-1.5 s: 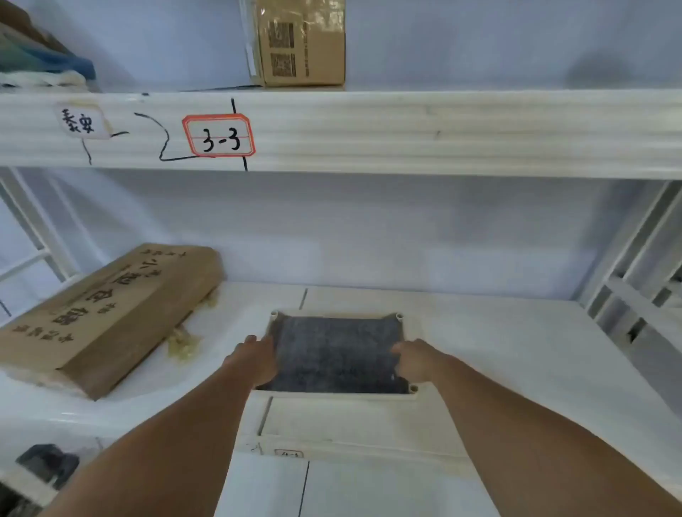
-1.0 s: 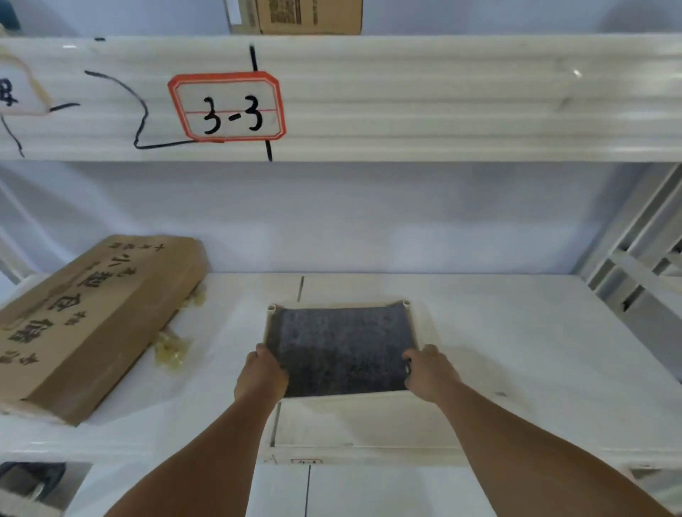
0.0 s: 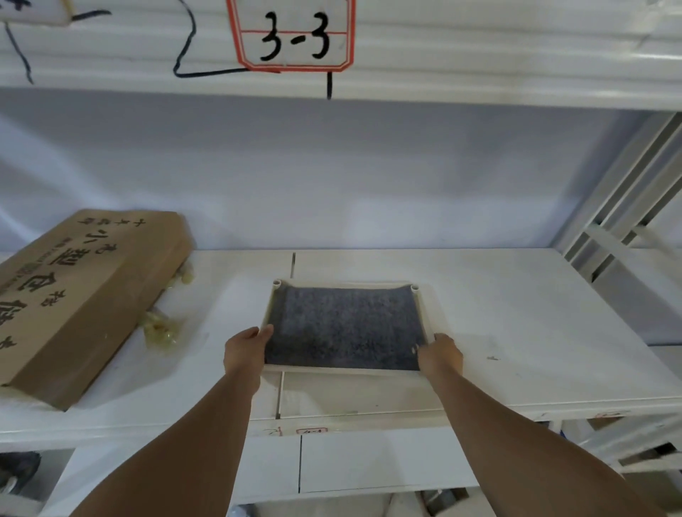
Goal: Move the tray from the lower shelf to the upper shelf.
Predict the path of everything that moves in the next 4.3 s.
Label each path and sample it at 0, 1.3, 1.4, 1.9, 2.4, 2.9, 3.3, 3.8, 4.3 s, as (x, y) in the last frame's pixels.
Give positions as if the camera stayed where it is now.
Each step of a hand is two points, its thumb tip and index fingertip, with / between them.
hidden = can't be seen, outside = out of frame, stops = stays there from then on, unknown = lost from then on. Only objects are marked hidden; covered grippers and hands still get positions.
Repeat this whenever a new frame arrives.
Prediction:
white tray with gray liner: (344, 327) (504, 382) (531, 402) outside outside hidden hidden hidden hidden
left hand: (268, 327)/(263, 338) (411, 341)/(415, 339) (429, 350)/(433, 348) (547, 418)/(544, 410) outside outside unknown
right hand: (422, 344)/(437, 336) (622, 488)/(613, 482) outside/(647, 515) outside outside unknown

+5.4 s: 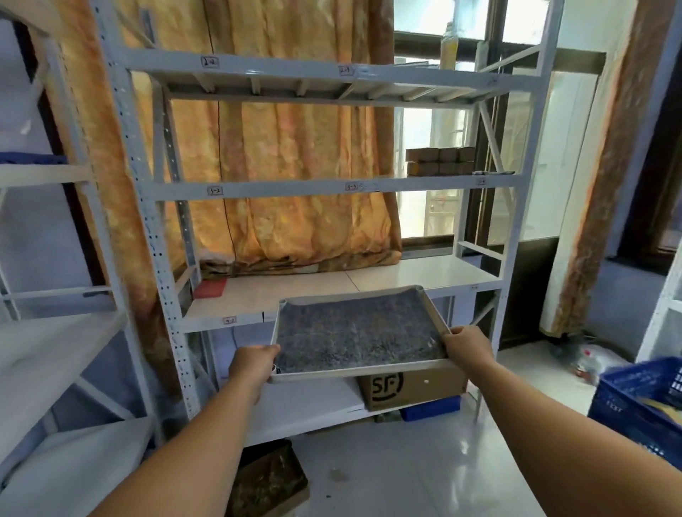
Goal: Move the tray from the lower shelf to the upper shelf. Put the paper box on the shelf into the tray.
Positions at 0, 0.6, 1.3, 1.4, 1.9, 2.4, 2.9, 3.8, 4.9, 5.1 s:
white tray with gray liner: (359, 334) (344, 287) (350, 244) (356, 230) (375, 186) (371, 155) (374, 165) (373, 173) (379, 169) (379, 169)
left hand: (278, 344)/(279, 357) (287, 293)/(290, 305) (304, 250)/(306, 257) (309, 237)/(314, 242) (328, 194)/(330, 200) (336, 160)/(334, 161) (339, 170)/(338, 170) (339, 174)/(336, 177) (397, 150)/(401, 148) (418, 147)/(415, 144)
right hand: (441, 335)/(435, 346) (410, 293)/(403, 303) (398, 247)/(398, 251) (400, 233)/(403, 234) (415, 189)/(414, 188) (414, 161)/(411, 161) (412, 166)/(414, 169) (409, 170)/(406, 171) (433, 160)/(435, 148) (437, 162)/(441, 143)

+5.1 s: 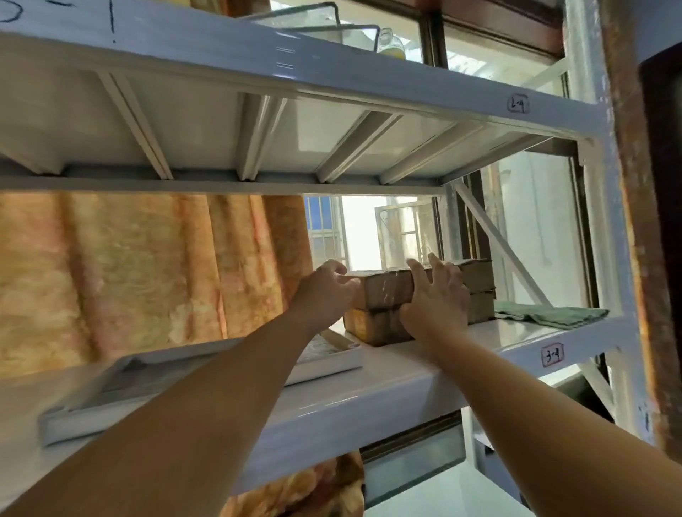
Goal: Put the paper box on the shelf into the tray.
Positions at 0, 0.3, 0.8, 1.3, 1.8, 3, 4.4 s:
small brown cardboard box: (375, 289) (375, 289) (374, 291) (366, 291) (349, 293) (349, 278) (126, 359)
small brown cardboard box: (432, 282) (432, 282) (429, 283) (425, 283) (412, 283) (413, 277) (224, 324)
left hand: (357, 274)/(348, 266) (399, 287)/(384, 250) (388, 279)/(385, 261) (363, 260)/(352, 256) (364, 268)/(334, 273) (356, 262)/(319, 264) (168, 313)/(135, 335)
right hand: (414, 305)/(413, 257) (410, 293)/(413, 254) (414, 299)/(407, 266) (404, 284)/(395, 273) (409, 296)/(392, 262) (410, 284)/(433, 263) (184, 319)/(244, 290)

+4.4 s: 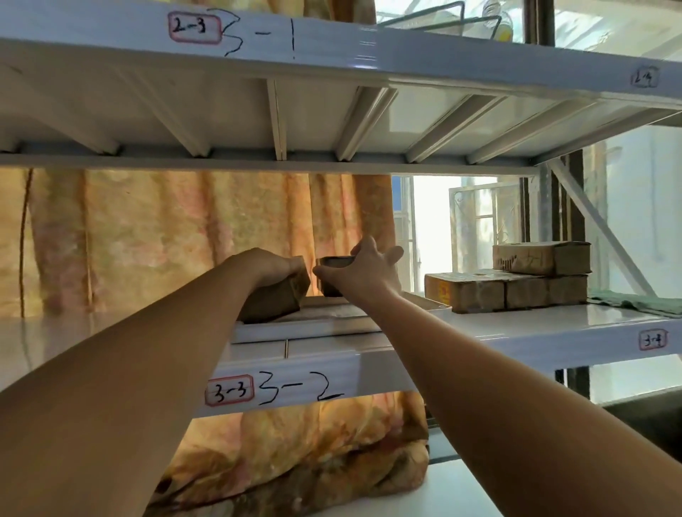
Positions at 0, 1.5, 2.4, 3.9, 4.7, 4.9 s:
small brown cardboard box: (343, 276) (323, 294) (328, 299) stops
small cardboard box with yellow sticker: (465, 292) (465, 292) (465, 292) (465, 292) (463, 296) (457, 277)
left hand: (302, 265)/(274, 280) (293, 317)/(279, 280) (284, 306)/(274, 279) (513, 264)/(481, 267) (492, 277)/(460, 273) (481, 259)/(445, 241)
right hand: (314, 269)/(354, 252) (304, 276)/(336, 284) (320, 277)/(328, 291) (530, 239)/(530, 218) (534, 252)/(550, 232) (534, 241)/(554, 224)

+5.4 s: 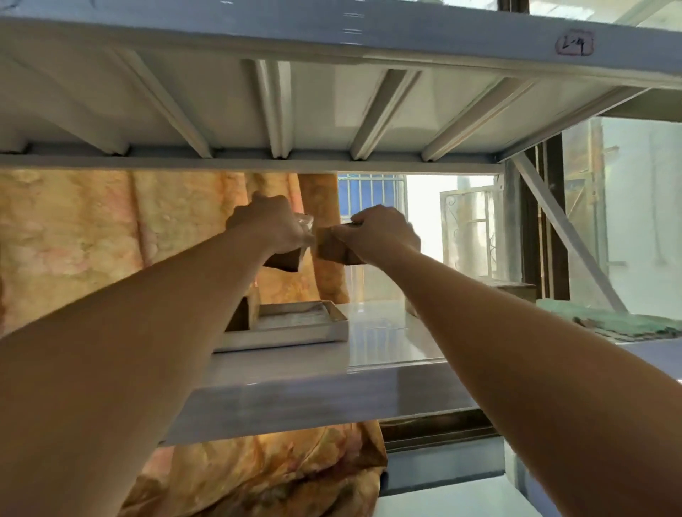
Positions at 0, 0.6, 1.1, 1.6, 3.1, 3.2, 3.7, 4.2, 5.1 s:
small brown cardboard box: (343, 244) (277, 300) (287, 308) (289, 310) (283, 307) stops
small cardboard box with yellow sticker: (286, 243) (172, 276) (170, 281) (162, 279) stops
small cardboard box with white label: (451, 303) (451, 303) (451, 303) (451, 303) (451, 303) (451, 303) (451, 303) (453, 305) (431, 260)
small taped cardboard box: (511, 294) (511, 294) (511, 294) (511, 294) (511, 294) (511, 294) (511, 294) (510, 302) (480, 256)
left hand: (319, 239)/(281, 216) (191, 256)/(167, 253) (191, 256)/(163, 263) (181, 253)/(153, 226) (232, 246)/(231, 235) (270, 240)/(268, 228) (449, 267)/(435, 268) (484, 283)/(465, 295) (437, 229)/(409, 228)
right hand: (331, 229)/(350, 231) (251, 277)/(275, 283) (249, 290)/(283, 286) (256, 290)/(275, 290) (319, 248)/(322, 245) (339, 246)/(340, 243) (462, 269)/(456, 274) (476, 282)/(487, 285) (452, 237)/(470, 232)

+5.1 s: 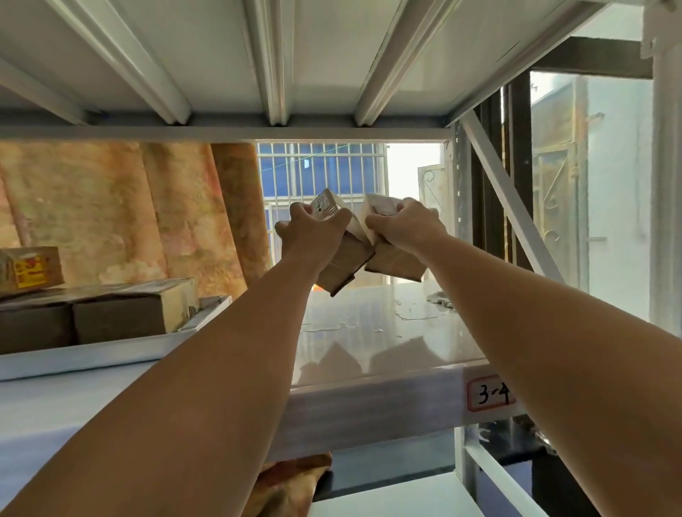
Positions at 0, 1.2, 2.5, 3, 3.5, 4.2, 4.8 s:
small cardboard box with white label: (336, 245) (314, 227) (287, 220) (117, 230) (31, 248) (62, 276) (54, 277)
small taped cardboard box: (396, 240) (397, 244) (375, 221) (241, 224) (119, 230) (127, 248) (118, 270)
left hand: (340, 206)/(314, 206) (336, 213)/(286, 207) (312, 222)/(264, 191) (165, 205)/(117, 184) (78, 207)/(41, 198) (54, 216)/(22, 229) (35, 235)/(2, 272)
right hand: (364, 216)/(395, 209) (379, 227)/(403, 211) (356, 209)/(384, 189) (201, 188)/(246, 194) (69, 203)/(147, 197) (83, 216)/(143, 223) (128, 235)/(139, 241)

